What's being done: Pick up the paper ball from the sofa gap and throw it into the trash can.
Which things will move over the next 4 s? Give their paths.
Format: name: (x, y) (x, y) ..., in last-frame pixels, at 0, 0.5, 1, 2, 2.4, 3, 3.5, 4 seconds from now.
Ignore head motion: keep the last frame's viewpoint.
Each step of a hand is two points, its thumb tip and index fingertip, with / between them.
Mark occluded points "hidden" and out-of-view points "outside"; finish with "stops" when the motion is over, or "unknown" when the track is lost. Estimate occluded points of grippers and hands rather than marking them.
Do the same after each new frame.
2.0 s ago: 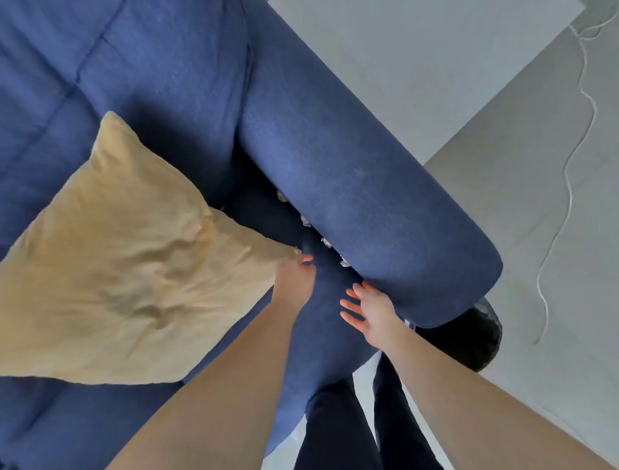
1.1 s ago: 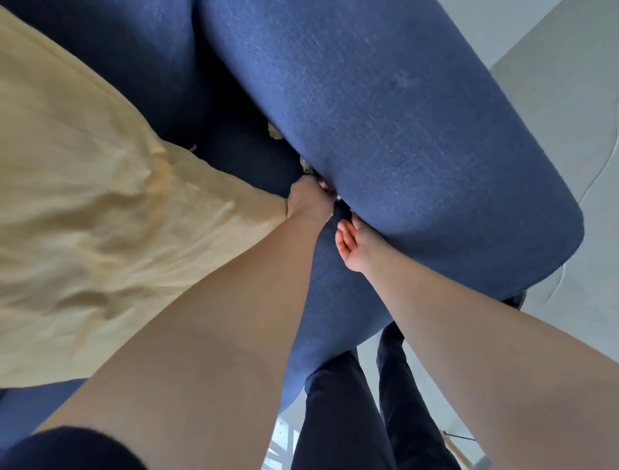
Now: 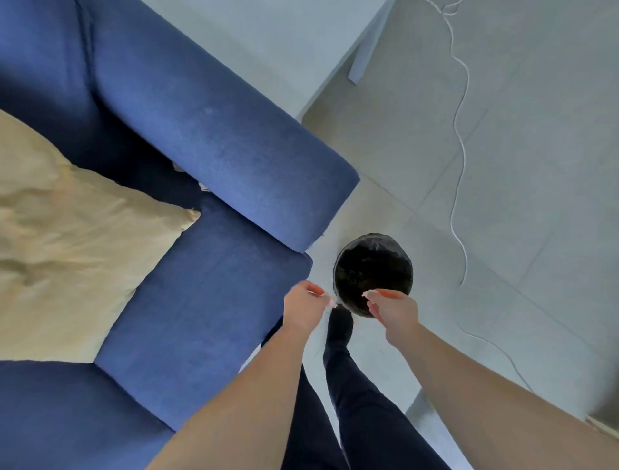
small white paper ball: (366, 294) (362, 273) stops
small white paper ball: (331, 302) (352, 275) stops
small white paper ball: (204, 187) (204, 187) (204, 187) (204, 187) (201, 184) (204, 185) (238, 245) (355, 293)
small white paper ball: (178, 168) (178, 168) (178, 168) (178, 168) (174, 166) (178, 171) (213, 227) (312, 294)
left hand: (328, 300)/(324, 297) (361, 305)/(359, 298) (243, 291)/(244, 278) (160, 171)/(162, 163) (166, 166)/(170, 163) (169, 171)/(170, 172) (207, 224)/(205, 226) (314, 293)/(309, 294)
right hand: (366, 294)/(369, 295) (400, 301)/(403, 293) (294, 272)/(295, 267) (183, 189)/(184, 194) (186, 182)/(191, 193) (185, 184)/(188, 189) (227, 243)/(233, 244) (355, 296)/(355, 294)

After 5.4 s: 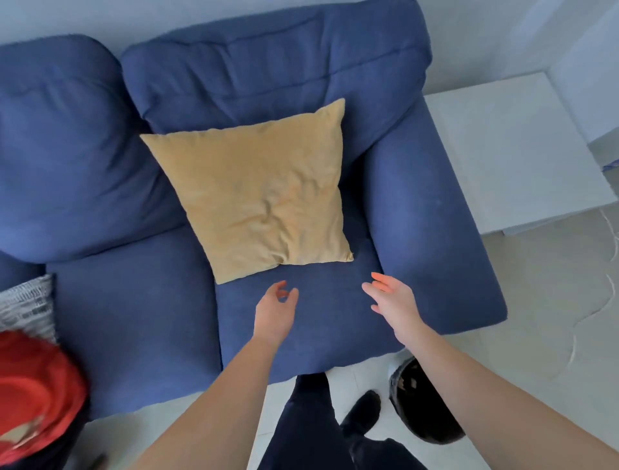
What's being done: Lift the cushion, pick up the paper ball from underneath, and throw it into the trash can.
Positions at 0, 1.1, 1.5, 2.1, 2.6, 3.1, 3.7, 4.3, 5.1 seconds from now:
yellow cushion: (263, 194) (272, 192) (275, 189) (294, 291) (300, 299) (297, 296) stops
small white paper ball: hidden hidden hidden (279, 196) (279, 196) (279, 196) (279, 196) (285, 197) (294, 199)
left hand: (294, 286)/(284, 279) (224, 212)/(192, 221) (229, 210)/(218, 212) (241, 283)/(229, 290) (250, 288)/(234, 301) (242, 277)/(211, 278) (254, 204)/(249, 203) (261, 196)/(261, 200) (257, 204)/(258, 208)
right hand: (365, 285)/(371, 273) (303, 199)/(321, 183) (307, 195)/(317, 187) (325, 263)/(333, 261) (326, 270)/(336, 271) (330, 267)/(353, 253) (284, 203)/(290, 199) (274, 197)/(279, 198) (293, 204)/(294, 201)

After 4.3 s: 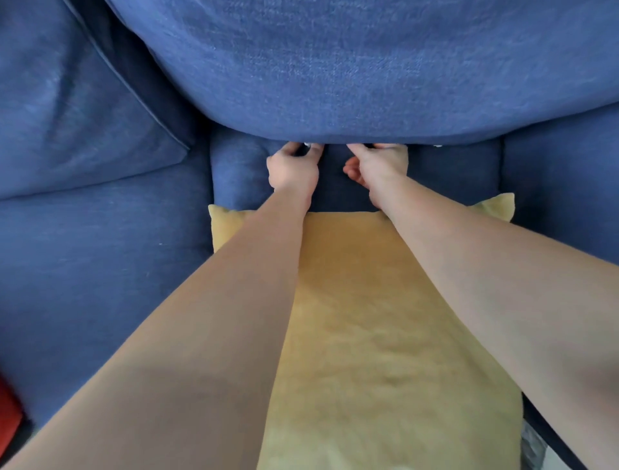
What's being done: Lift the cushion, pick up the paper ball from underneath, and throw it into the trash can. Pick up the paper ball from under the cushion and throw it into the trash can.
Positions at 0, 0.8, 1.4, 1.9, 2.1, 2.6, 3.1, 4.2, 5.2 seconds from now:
white paper ball with twisted tail: (309, 144) (321, 173) (497, 379) outside outside outside hidden hidden hidden
small white paper ball: (387, 164) (418, 183) (606, 445) outside outside hidden hidden hidden hidden
small white paper ball: (406, 146) (406, 146) (406, 146) (406, 146) (406, 146) (406, 146) (406, 146) hidden (397, 159)
small white paper ball: (438, 145) (438, 145) (438, 145) (438, 145) (438, 145) (438, 145) (438, 145) (438, 145) (450, 152)
left hand: (320, 136)/(320, 143) (324, 173)/(326, 184) (510, 392)/(479, 380) outside outside outside outside (405, 170)/(385, 153) (407, 159)/(398, 156)
right hand: (348, 143)/(358, 148) (405, 188)/(411, 182) (579, 429)/(584, 417) outside outside outside outside (479, 180)/(486, 164) (453, 157)/(464, 153)

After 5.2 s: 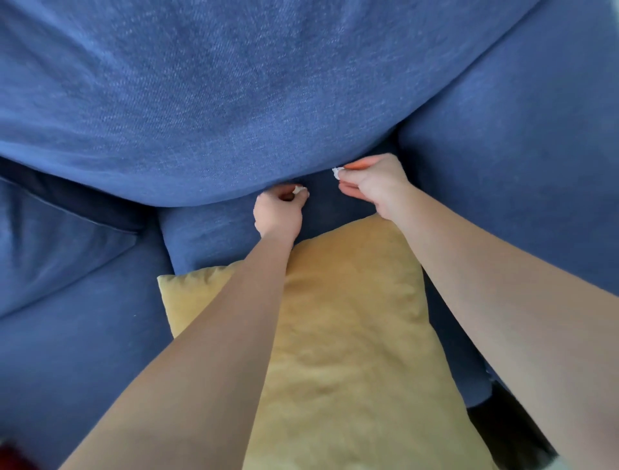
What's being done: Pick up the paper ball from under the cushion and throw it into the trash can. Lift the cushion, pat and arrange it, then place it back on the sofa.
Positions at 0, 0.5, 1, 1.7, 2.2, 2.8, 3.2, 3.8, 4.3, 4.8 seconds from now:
yellow cushion: (334, 359) (334, 359) (334, 359) (334, 359) (334, 359) (334, 359) (334, 359) (334, 359) (320, 378) (327, 388)
small white paper ball: (299, 190) (355, 242) (566, 452) outside hidden hidden hidden hidden hidden hidden
small white paper ball: (338, 172) (430, 250) outside outside hidden hidden hidden hidden hidden hidden
left hand: (305, 188)/(301, 187) (359, 241)/(352, 243) (566, 448)/(554, 446) outside outside/(538, 468) outside outside/(425, 452) (229, 454)/(195, 413) (194, 402)/(177, 399) (210, 432)/(213, 418)
right hand: (336, 177)/(340, 173) (438, 263)/(437, 256) outside outside outside outside outside (412, 438)/(431, 373) (363, 367)/(397, 321) (380, 373)/(396, 345)

